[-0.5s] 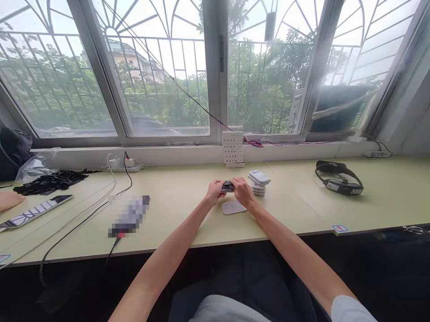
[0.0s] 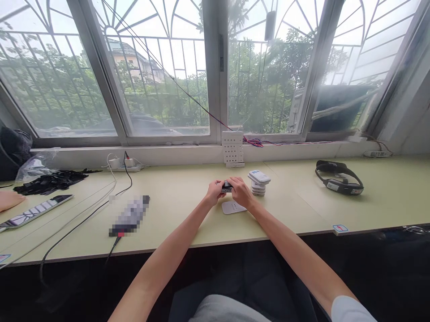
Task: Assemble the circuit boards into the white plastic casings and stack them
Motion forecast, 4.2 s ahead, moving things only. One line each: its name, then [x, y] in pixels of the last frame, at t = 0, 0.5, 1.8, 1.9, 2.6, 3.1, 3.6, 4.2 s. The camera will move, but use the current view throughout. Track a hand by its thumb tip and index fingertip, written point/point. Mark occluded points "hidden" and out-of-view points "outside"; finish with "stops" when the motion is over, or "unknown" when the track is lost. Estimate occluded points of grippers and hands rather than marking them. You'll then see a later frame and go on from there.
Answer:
right hand: [236, 188]/[224, 184] [235, 188]/[224, 185] [235, 189]/[225, 185] [235, 188]/[226, 183] [234, 185]/[230, 179] stops

